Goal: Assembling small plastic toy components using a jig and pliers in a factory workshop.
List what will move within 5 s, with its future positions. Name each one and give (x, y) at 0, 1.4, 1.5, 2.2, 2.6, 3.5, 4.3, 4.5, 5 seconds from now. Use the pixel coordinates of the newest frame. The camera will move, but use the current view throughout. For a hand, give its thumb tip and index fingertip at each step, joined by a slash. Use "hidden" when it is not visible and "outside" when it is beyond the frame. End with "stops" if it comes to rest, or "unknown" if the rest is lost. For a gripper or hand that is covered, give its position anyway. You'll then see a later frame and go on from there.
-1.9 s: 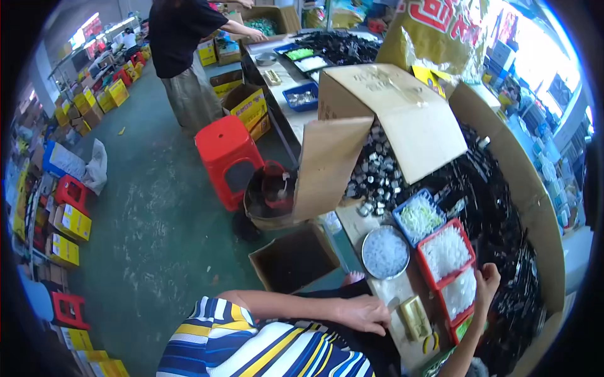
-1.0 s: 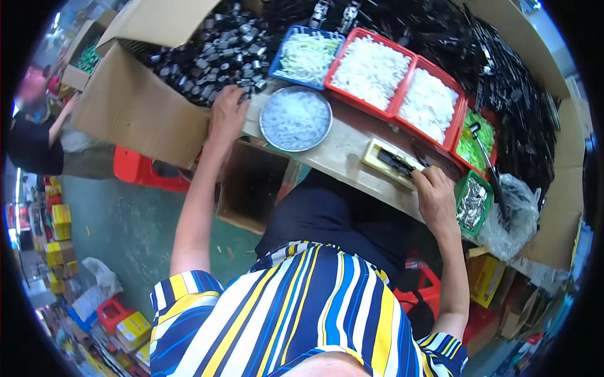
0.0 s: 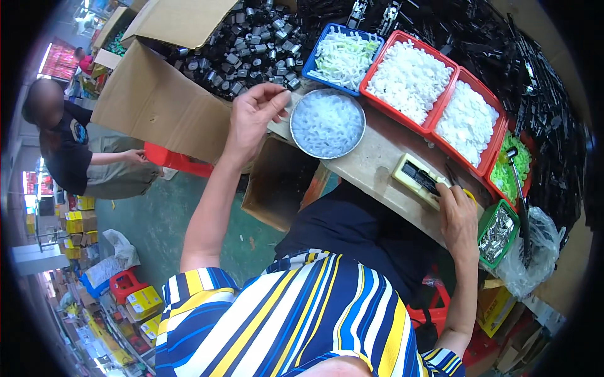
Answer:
small shiny metal motor block: (286, 98) (412, 171) (412, 171) (411, 169) (411, 169) hidden hidden hidden hidden
small white plastic gear: hidden hidden hidden hidden hidden (441, 145) (446, 178) (445, 182) (430, 184)
thin metal axle pin: hidden hidden hidden hidden hidden (459, 174) (450, 182) (448, 181) (431, 181)
left hand: (287, 96)/(287, 94) (408, 162)/(401, 160) (408, 162)/(401, 160) (412, 135)/(404, 129) (388, 69)/(389, 58) (440, 129)/(441, 143) (438, 169)/(440, 174) (437, 179)/(439, 178) (421, 187)/(428, 171)
right hand: (444, 206)/(441, 188) (411, 179)/(417, 167) (411, 178)/(417, 167) (504, 233)/(509, 230) (501, 231)/(503, 230) (466, 181)/(471, 182) (451, 187)/(458, 184) (447, 190)/(453, 186) (435, 188)/(438, 182)

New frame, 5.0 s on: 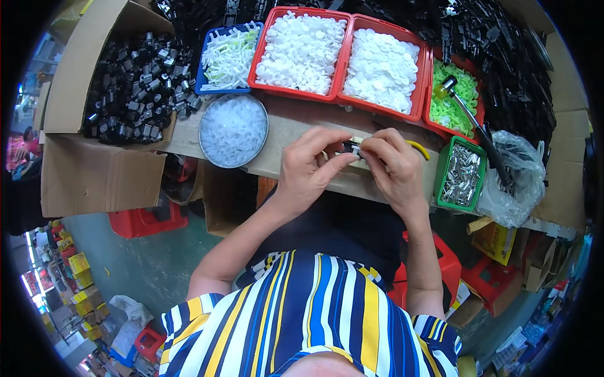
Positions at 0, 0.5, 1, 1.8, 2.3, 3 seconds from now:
long black plastic housing base: (347, 147) (347, 144) (351, 145) (350, 147) (352, 146) (365, 145)
small white plastic gear: (358, 152) (344, 145) (346, 144) (345, 144) (345, 145) hidden
left hand: (348, 158)/(350, 139) (338, 165)/(345, 149) (339, 166)/(344, 151) (338, 168)/(345, 153) (337, 166)/(345, 149) (360, 110)/(361, 101)
right hand: (366, 153)/(367, 146) (358, 151)/(357, 145) (356, 147)/(357, 141) (357, 147)/(357, 141) (357, 147)/(358, 143) (471, 167)/(474, 164)

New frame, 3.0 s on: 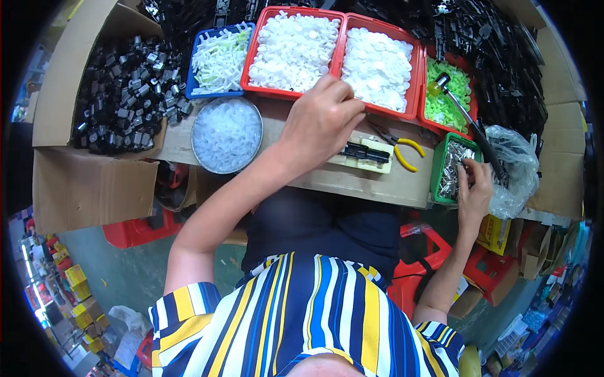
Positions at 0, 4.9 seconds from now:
left hand: (356, 116)/(357, 108) (286, 183)/(289, 176)
right hand: (464, 167)/(468, 164) (521, 324)/(513, 329)

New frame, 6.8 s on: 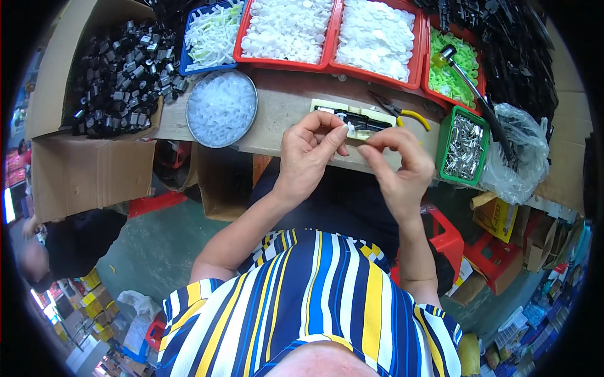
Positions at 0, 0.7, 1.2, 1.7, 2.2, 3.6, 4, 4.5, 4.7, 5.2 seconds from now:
small white plastic gear: (349, 127) (342, 118) (343, 118) (343, 118) (342, 117) hidden hidden hidden hidden hidden
left hand: (345, 131)/(345, 130) (342, 139)/(344, 127) (341, 141)/(347, 128) (339, 143)/(345, 127) (335, 144)/(345, 128) (436, 83)/(437, 80) (443, 81)/(437, 78) (444, 88)/(441, 81) (453, 90)/(449, 83) (422, 114)/(426, 115)
right hand: (361, 148)/(370, 139) (359, 123)/(363, 115) (358, 125)/(360, 119) (357, 123)/(361, 116) (356, 125)/(359, 117) (465, 145)/(467, 142) (466, 144)/(470, 139) (466, 145)/(469, 140) (469, 146)/(473, 140) (439, 129)/(449, 122)

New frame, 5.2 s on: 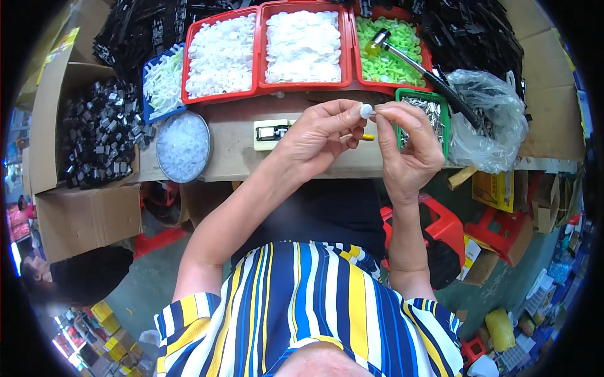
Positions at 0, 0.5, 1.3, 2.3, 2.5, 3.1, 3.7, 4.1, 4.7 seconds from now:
long black plastic housing base: (279, 132) (279, 132) hidden (305, 129) (303, 130) (299, 131) (321, 127) stops
small white plastic gear: (366, 111) (353, 116) (332, 131) (295, 132) (292, 133) (292, 131) (298, 131) stops
thin metal axle pin: (374, 113) (357, 114) (335, 132) hidden hidden hidden hidden hidden hidden
left hand: (355, 108)/(363, 107) (341, 112)/(351, 112) (337, 146)/(336, 123) (297, 155)/(296, 140) (296, 153)/(297, 139) (294, 150)/(298, 138) (238, 132)/(233, 117) (169, 101)/(163, 96) (160, 99)/(155, 95)
right hand: (377, 118)/(382, 107) (358, 122)/(362, 109) (339, 137)/(343, 127) (310, 135)/(310, 130) (308, 135)/(307, 129) (322, 144)/(313, 134) (497, 128)/(496, 116) (492, 127)/(489, 112) (494, 124)/(488, 109)

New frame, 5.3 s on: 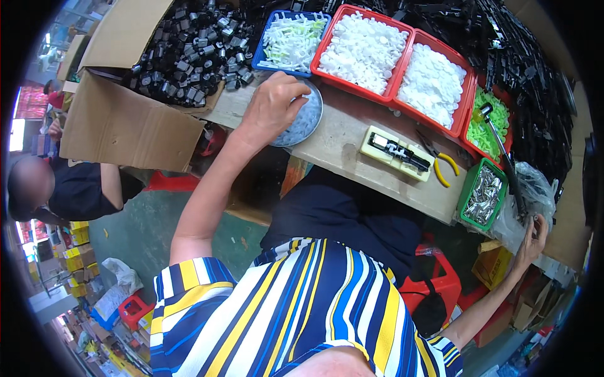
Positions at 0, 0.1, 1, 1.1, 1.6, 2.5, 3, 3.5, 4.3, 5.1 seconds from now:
long black plastic housing base: (400, 153) (400, 153) (400, 153) (400, 153) (400, 153) (404, 166) (404, 163) (410, 162) (411, 160) hidden
gray plastic plunger rod: hidden hidden (423, 176) (420, 176) (417, 174) (416, 162) (418, 161) (423, 163) (420, 162) hidden
long black plastic housing cover: hidden hidden hidden hidden hidden hidden hidden hidden (426, 145) (395, 151)
left hand: (302, 99)/(304, 93) (300, 98)/(303, 91) (392, 158)/(395, 147) (390, 159)/(394, 147) (397, 163)/(398, 155) (400, 157)/(405, 149) (402, 159)/(405, 154) (402, 157)/(410, 146) (408, 123)/(415, 118) (367, 114)/(366, 102)
right hand: (534, 221)/(538, 215) (541, 229)/(545, 222) (432, 177)/(431, 171) (429, 177)/(429, 172) (426, 177)/(426, 173) (424, 165)/(428, 163) (424, 168)/(434, 165) (481, 94)/(494, 92) (448, 171)/(451, 156) (408, 165)/(415, 149)

